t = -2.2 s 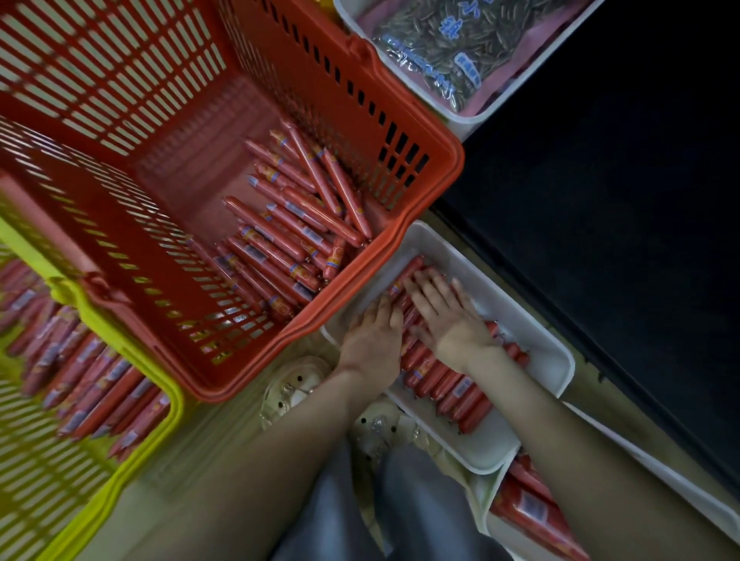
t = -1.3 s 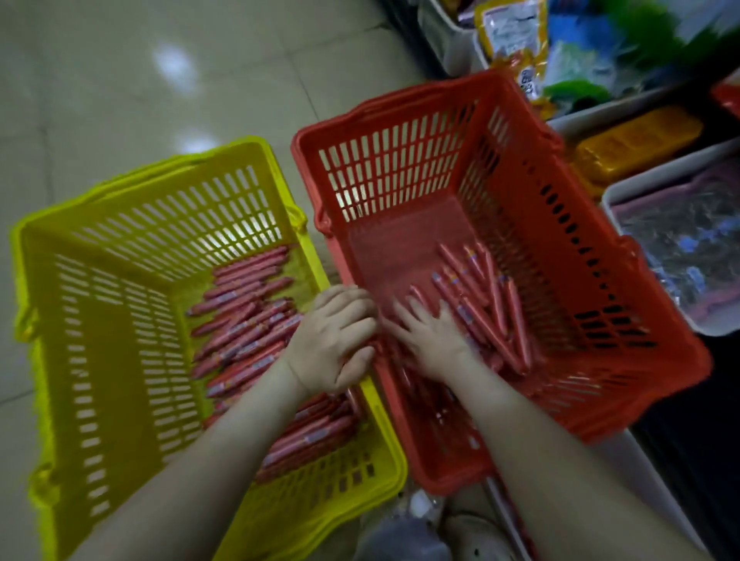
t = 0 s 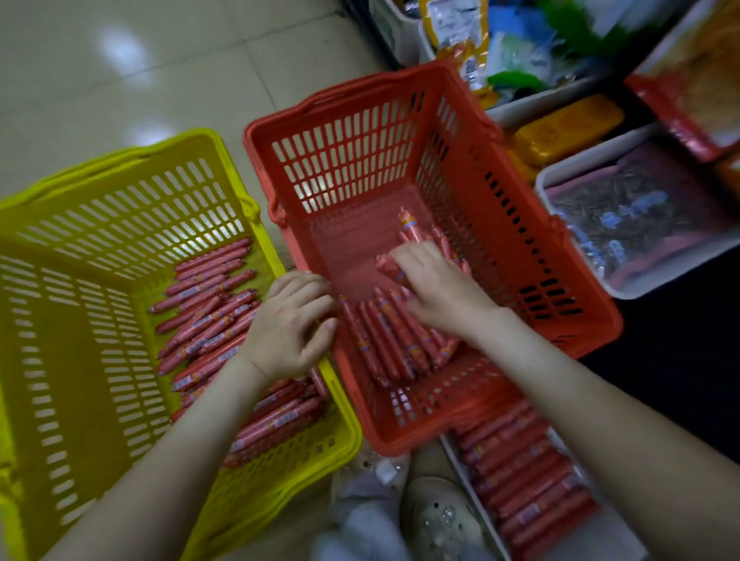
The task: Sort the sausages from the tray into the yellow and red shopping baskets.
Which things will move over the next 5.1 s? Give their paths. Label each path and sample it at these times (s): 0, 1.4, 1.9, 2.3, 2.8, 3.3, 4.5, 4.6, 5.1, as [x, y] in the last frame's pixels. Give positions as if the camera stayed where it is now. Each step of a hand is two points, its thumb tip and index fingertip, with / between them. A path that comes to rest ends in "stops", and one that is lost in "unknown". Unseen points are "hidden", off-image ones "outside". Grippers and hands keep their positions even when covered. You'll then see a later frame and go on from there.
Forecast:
white tray of thin sausages: [538, 492] [521, 466] [547, 516] [554, 520] [555, 527] stops
bunch of red sausages: [414, 254] [526, 449] [530, 473] [524, 457] [521, 461] [521, 473] stops
pair of red sausages: [404, 320] [404, 320] [404, 320] [404, 320] [404, 320] [404, 320] [400, 317] [402, 316] [488, 292]
left hand: [339, 307]/[332, 308] [473, 434]/[471, 415] [488, 476]/[483, 448] [488, 456]/[505, 422] [488, 460]/[506, 421] [540, 476]/[558, 458] [325, 305]/[330, 296] [325, 304]/[329, 297] [384, 297]/[380, 296]
right hand: [410, 296]/[393, 258] [535, 485]/[546, 451] [561, 524]/[556, 495] [509, 445]/[515, 414] [514, 453]/[518, 420] [533, 440]/[543, 391] [394, 347]/[372, 285] [393, 336]/[389, 279] [456, 304]/[458, 276]

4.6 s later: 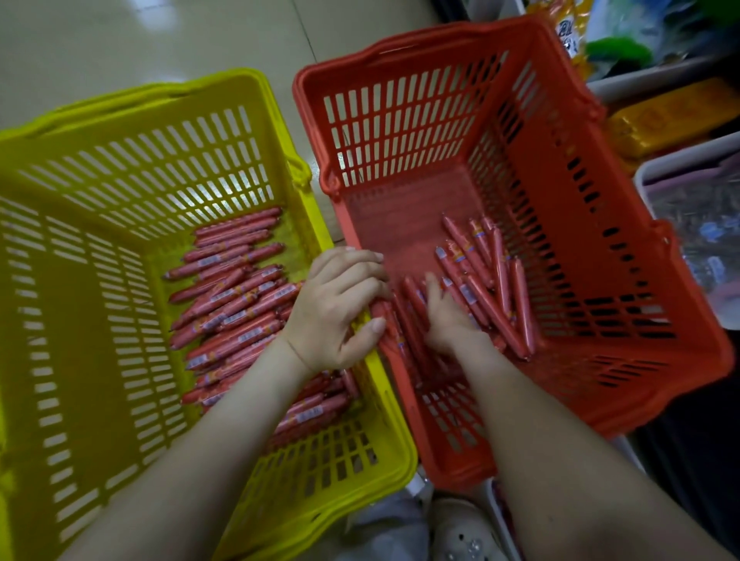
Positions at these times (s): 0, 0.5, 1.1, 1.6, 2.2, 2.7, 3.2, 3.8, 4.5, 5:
red basket handle: [613, 422] [613, 422] [613, 422] [613, 422] [608, 410] [721, 352] [595, 425] [608, 432] stops
pair of red sausages: [445, 315] [636, 320] [589, 519] [558, 481] [551, 482] [545, 483] stops
handful of red sausages: [405, 330] [405, 330] [405, 330] [405, 330] [405, 330] [405, 330] [405, 330] [405, 330] [411, 329] [444, 302]
left hand: [389, 301]/[383, 289] [469, 302]/[455, 297] [526, 516]/[539, 437] [510, 465]/[533, 434] outside/[720, 559] [688, 394]/[697, 334] [570, 452]/[557, 431] [413, 314]/[399, 307] [407, 311]/[403, 306] [406, 307]/[399, 303]
right hand: [431, 334]/[433, 271] [560, 321]/[568, 286] [565, 496]/[559, 479] [540, 459]/[568, 457] [681, 425]/[697, 375] outside/[719, 336] [637, 416]/[647, 416] [427, 301]/[405, 261] [397, 316]/[383, 289] [425, 304]/[413, 260]

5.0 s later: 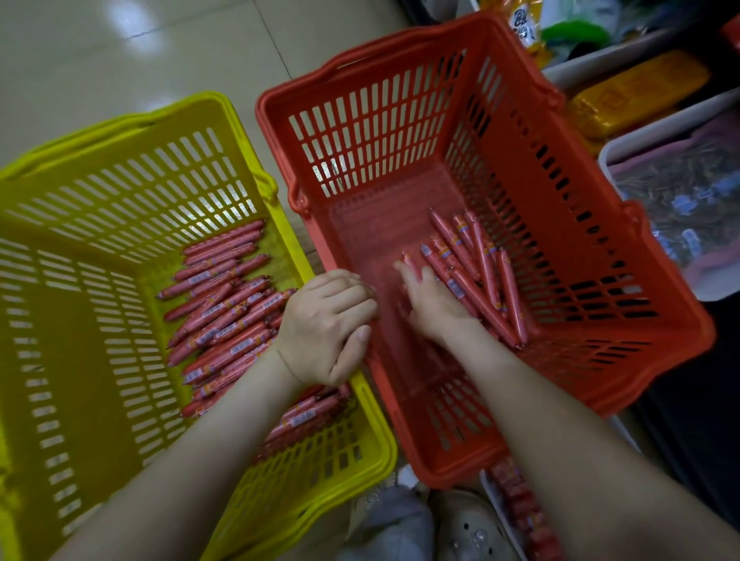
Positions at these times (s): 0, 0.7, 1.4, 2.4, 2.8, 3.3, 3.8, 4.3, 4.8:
handful of red sausages: [425, 298] [714, 532] [563, 496] [617, 545] [617, 545] [617, 545] [617, 545] hidden hidden
pair of red sausages: [486, 283] [486, 283] [486, 283] [486, 283] [485, 275] [450, 298] [555, 280] [643, 553] [580, 530]
left hand: [372, 308]/[372, 304] [546, 442]/[580, 378] [508, 428]/[573, 371] [519, 351]/[496, 322] [359, 281]/[354, 288] [359, 281]/[357, 291] [479, 296]/[461, 261] [562, 529]/[570, 488] [550, 497]/[588, 480]
right hand: [410, 302]/[395, 260] [615, 475]/[735, 443] [554, 452]/[559, 465] [662, 344]/[723, 306] [444, 300]/[475, 243] [422, 305]/[437, 286] [520, 321]/[529, 293] [633, 540]/[618, 524] [570, 515]/[570, 501]

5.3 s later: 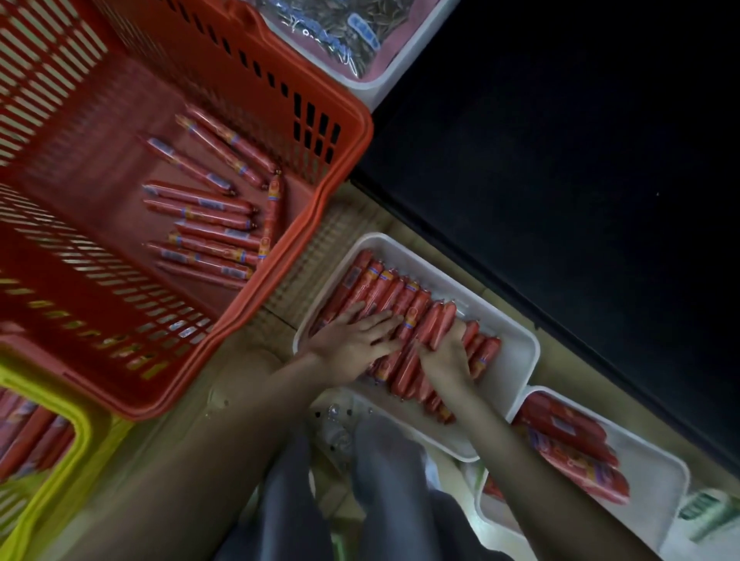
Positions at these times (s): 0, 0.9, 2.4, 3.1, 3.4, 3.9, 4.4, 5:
pair of red sausages: [425, 345] [439, 353] hidden hidden hidden [403, 369] stops
pair of red sausages: [215, 239] [215, 239] [213, 244] [239, 210] [111, 159] [310, 188] [444, 342] [433, 360]
single red sausage: hidden hidden hidden hidden hidden hidden [456, 335] [444, 316]
left hand: [373, 352]/[403, 332] [375, 362]/[391, 331] outside outside outside [147, 263]/[148, 223] [293, 297]/[274, 216] [287, 306]/[271, 228]
right hand: [416, 338]/[440, 315] [439, 366]/[491, 336] [183, 273]/[115, 241] [212, 218]/[208, 198] [25, 194]/[16, 179] [219, 193]/[206, 196] [426, 339]/[434, 329] [426, 311]/[428, 294]

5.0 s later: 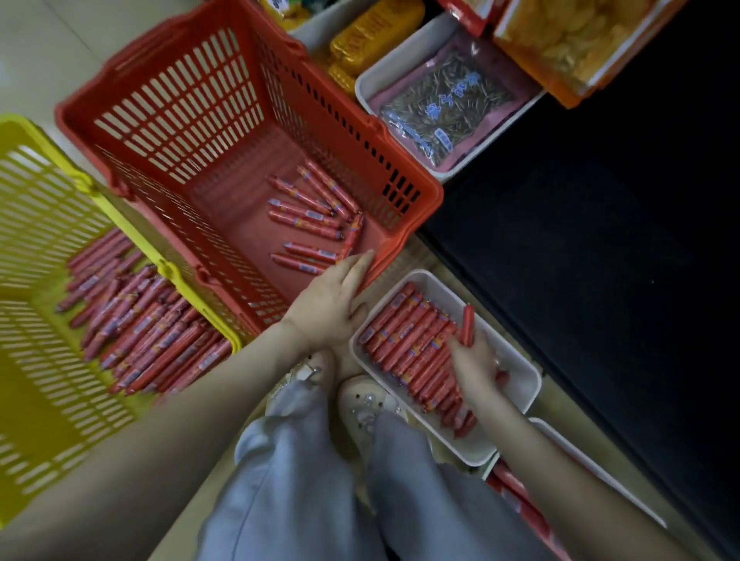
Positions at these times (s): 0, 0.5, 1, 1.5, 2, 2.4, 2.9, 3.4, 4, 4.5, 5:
single red sausage: [467, 341] [224, 236] [126, 304] hidden hidden hidden hidden hidden hidden hidden hidden
bunch of red sausages: [305, 241] [300, 242] [296, 242] [299, 252] [319, 193] [482, 310] [492, 379] [488, 392] [479, 393] [469, 385] [469, 385]
left hand: [369, 303]/[367, 254] [235, 278]/[223, 236] [146, 310]/[138, 294] [205, 240]/[212, 247] [247, 209]/[248, 197] [441, 314]/[458, 287] [419, 341]/[417, 308] [434, 363]/[456, 339] [428, 366]/[435, 341] [440, 342]/[447, 312] [303, 230]/[330, 219]
right hand: [454, 334]/[457, 323] [217, 244]/[208, 229] [290, 264]/[281, 217] [307, 272]/[298, 222] [293, 223]/[293, 207] [448, 321]/[448, 305] [477, 385]/[497, 386] [471, 388]/[506, 390] [477, 387]/[510, 367] [470, 358]/[498, 329] [376, 186]/[386, 145]

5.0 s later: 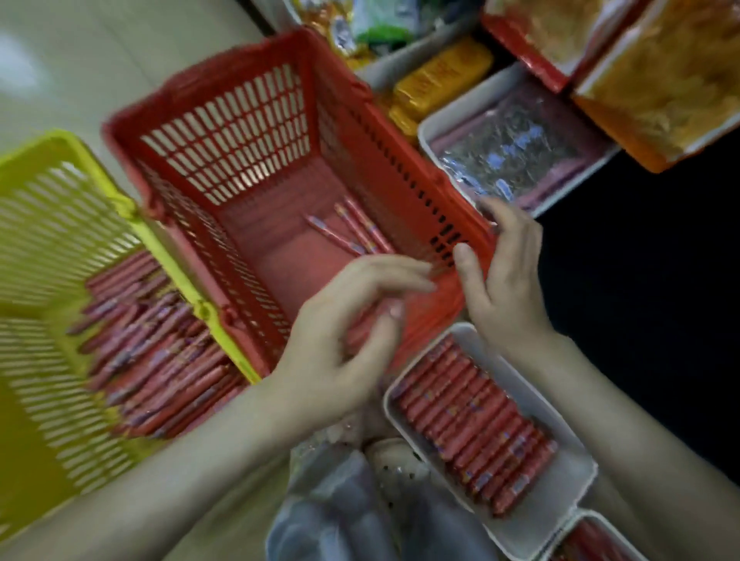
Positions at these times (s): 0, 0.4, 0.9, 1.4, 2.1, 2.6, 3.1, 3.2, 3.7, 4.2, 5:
bunch of four red sausages: [353, 231] [353, 231] [350, 244] [346, 236] [326, 247] [522, 292] [495, 407] [490, 412] [493, 413] [479, 421] [489, 426]
left hand: [397, 295]/[428, 284] [275, 272]/[276, 254] [212, 268]/[230, 264] [206, 268]/[232, 259] [216, 264]/[233, 261] [506, 364]/[500, 344] [454, 415]/[447, 389] [444, 414]/[436, 393] [466, 412]/[453, 381] [446, 415]/[444, 381] [472, 433]/[484, 397]
right hand: [465, 243]/[483, 198] [358, 305]/[315, 264] [331, 290]/[314, 266] [324, 274]/[340, 211] [303, 248]/[290, 224] [489, 360]/[530, 271] [489, 440]/[524, 399] [498, 440]/[541, 413] [485, 448]/[519, 410] [480, 433]/[482, 403] [479, 440]/[516, 410]

